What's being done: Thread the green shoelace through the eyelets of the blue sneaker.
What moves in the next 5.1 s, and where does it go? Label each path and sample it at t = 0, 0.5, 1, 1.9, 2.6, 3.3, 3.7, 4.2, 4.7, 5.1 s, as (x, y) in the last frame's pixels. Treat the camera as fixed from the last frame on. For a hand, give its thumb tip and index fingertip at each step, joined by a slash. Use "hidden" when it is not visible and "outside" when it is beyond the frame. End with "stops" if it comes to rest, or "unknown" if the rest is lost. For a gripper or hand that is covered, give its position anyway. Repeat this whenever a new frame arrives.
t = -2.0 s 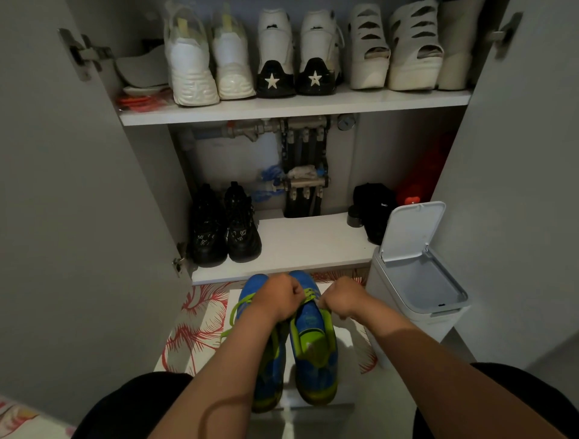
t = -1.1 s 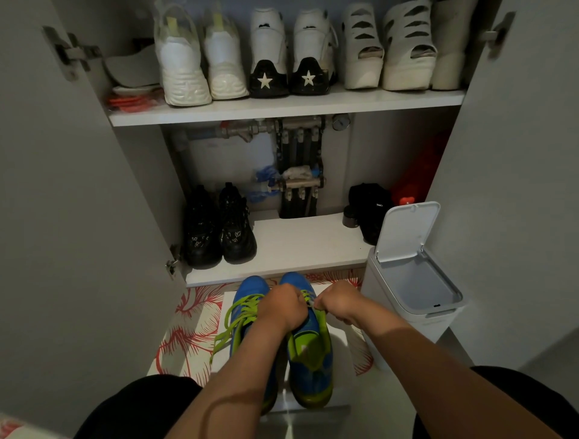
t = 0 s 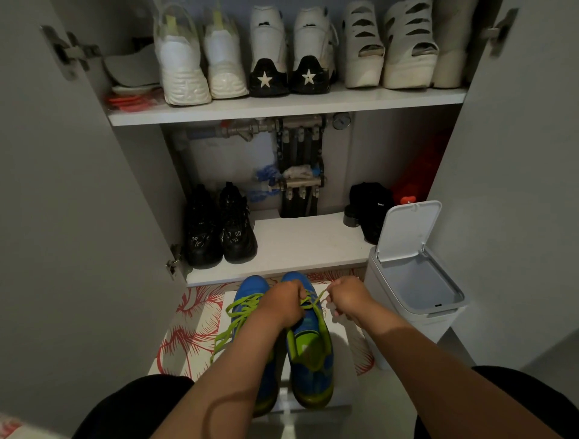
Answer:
green shoelace: (312, 300) (323, 275) (317, 281) (314, 284) (307, 297) (302, 295) (299, 291) (297, 289) (294, 290) (297, 294)
left hand: (299, 311)/(302, 300) (316, 296)/(321, 288) (320, 246)/(321, 257) (323, 274)/(313, 283) (300, 303)/(299, 284) (299, 249)/(317, 240) (298, 263)/(295, 278) (275, 274)/(257, 292) (263, 275)/(258, 286) (286, 266)/(276, 279)
right hand: (335, 292)/(329, 298) (341, 256)/(333, 262) (326, 285)/(320, 286) (318, 238)/(312, 245) (314, 273)/(309, 285) (303, 249)/(300, 263) (301, 268)/(296, 278) (310, 278)/(311, 291) (323, 286)/(321, 285) (296, 269)/(293, 276)

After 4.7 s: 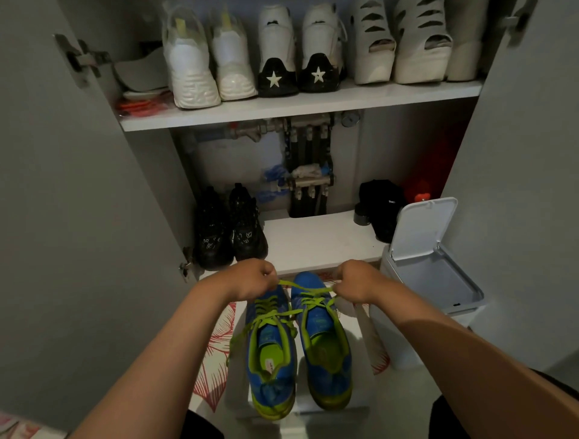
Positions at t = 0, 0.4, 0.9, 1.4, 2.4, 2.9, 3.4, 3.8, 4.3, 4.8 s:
green shoelace: (308, 292) (312, 296) (315, 301) (306, 303) (304, 306) (302, 305) (293, 303) (296, 293) (288, 284) (285, 275)
left hand: (277, 278)/(273, 289) (299, 268)/(290, 281) (307, 281)/(298, 294) (300, 318)/(302, 318) (295, 315)/(295, 318) (294, 312)/(294, 317) (267, 273)/(269, 280) (287, 286)/(291, 286) (267, 253)/(281, 258) (269, 248)/(282, 251)
right hand: (337, 287)/(335, 287) (310, 271)/(307, 278) (309, 286)/(308, 289) (317, 307)/(319, 311) (315, 310)/(314, 317) (312, 312)/(316, 318) (303, 295)/(298, 297) (285, 276)/(294, 285) (296, 277)/(289, 280) (287, 292)/(284, 290)

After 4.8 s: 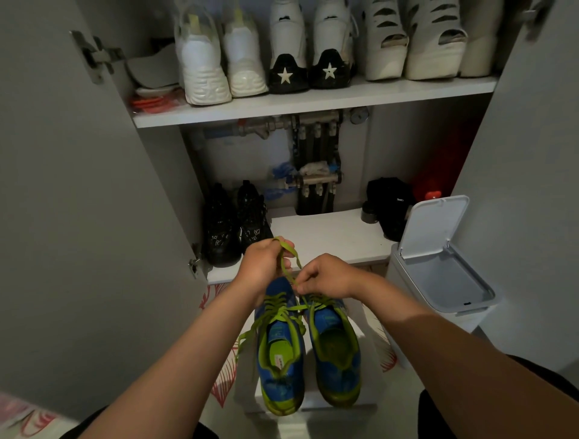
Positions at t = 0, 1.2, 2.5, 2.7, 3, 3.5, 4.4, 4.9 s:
green shoelace: (295, 272) (300, 294) (323, 296) (323, 296) (321, 296) (321, 301) (334, 298) (333, 297)
left hand: (280, 245)/(293, 247) (250, 307)/(248, 311) (318, 255)/(313, 266) (310, 256)/(303, 268) (319, 277)/(318, 254) (323, 284)/(324, 287) (329, 301)/(325, 310) (326, 303)/(327, 312)
right hand: (297, 288)/(293, 287) (282, 264)/(279, 276) (318, 254)/(310, 258) (324, 254)/(315, 258) (322, 268)/(320, 261) (330, 284)/(327, 277) (350, 308)/(350, 314) (348, 308)/(348, 314)

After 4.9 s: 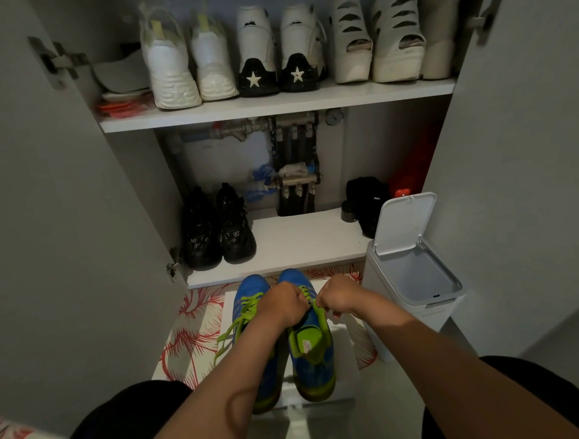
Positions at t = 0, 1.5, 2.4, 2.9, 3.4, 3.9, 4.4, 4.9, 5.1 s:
green shoelace: (308, 295) (310, 297) (326, 272) (318, 280) (322, 281) (313, 289) (312, 296) (305, 292) (300, 297)
left hand: (301, 301)/(303, 310) (302, 301)/(303, 309) (324, 279)/(321, 291) (324, 251)/(325, 263) (309, 288)/(318, 291) (327, 265)/(329, 272) (294, 316)/(304, 290) (284, 250)/(301, 234) (302, 256)/(315, 254)
right hand: (323, 305)/(323, 311) (324, 300)/(319, 311) (342, 248)/(337, 257) (319, 291)/(323, 301) (334, 244)/(332, 254) (318, 294)/(318, 300) (324, 279)/(321, 290) (303, 260)/(297, 269) (298, 269)/(294, 282)

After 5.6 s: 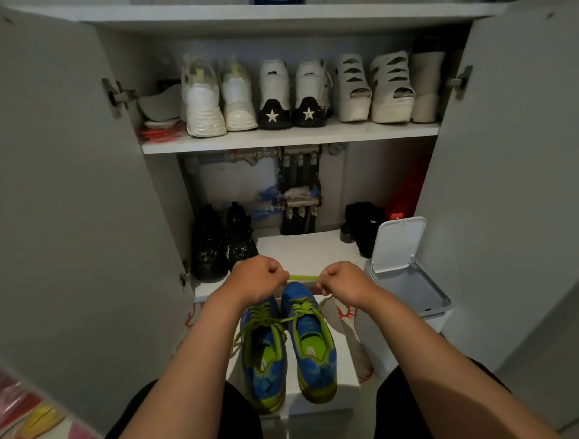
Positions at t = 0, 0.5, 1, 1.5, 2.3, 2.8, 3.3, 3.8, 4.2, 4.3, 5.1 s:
green shoelace: (304, 290) (304, 307) (302, 311) (296, 311) (296, 310) (295, 308) (282, 301) (287, 297) (277, 288) (277, 288) (270, 323)
left hand: (287, 271)/(283, 285) (298, 292)/(289, 303) (293, 288)/(282, 302) (291, 293)/(289, 307) (291, 322)/(292, 329) (286, 317)/(288, 322) (265, 277)/(267, 284) (291, 300)/(289, 309) (267, 264)/(276, 268) (268, 265)/(278, 269) (219, 311)/(220, 296)
right hand: (323, 279)/(320, 292) (300, 295)/(290, 286) (293, 299)/(289, 298) (293, 297)/(296, 305) (307, 320)/(307, 321) (300, 318)/(305, 324) (282, 309)/(285, 312) (276, 276)/(280, 282) (279, 300)/(279, 304) (278, 299)/(280, 304) (275, 314)/(284, 317)

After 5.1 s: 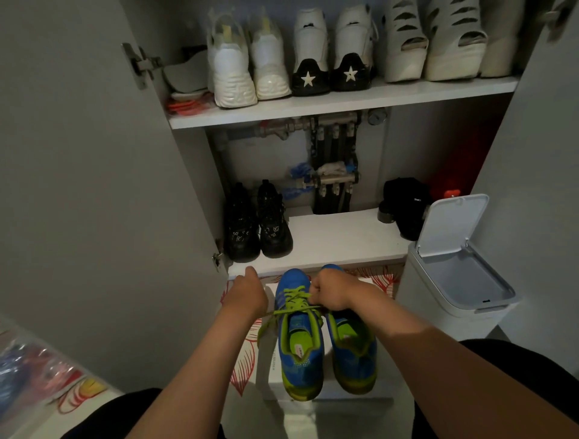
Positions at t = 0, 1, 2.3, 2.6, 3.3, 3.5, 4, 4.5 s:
green shoelace: (306, 308) (337, 281) (345, 291) (343, 293) (351, 292) stops
left hand: (253, 294)/(253, 279) (336, 260)/(341, 271) (335, 276)/(339, 288) (335, 282)/(331, 293) (343, 298)/(340, 311) (343, 296)/(340, 308) (341, 295)/(340, 310) (347, 302)/(345, 315)
right hand: (311, 299)/(321, 303) (339, 235)/(333, 244) (342, 274)/(347, 274) (351, 293)/(359, 300) (364, 302)/(362, 304) (362, 303)/(362, 306) (371, 306)/(367, 311) (366, 303)/(363, 307)

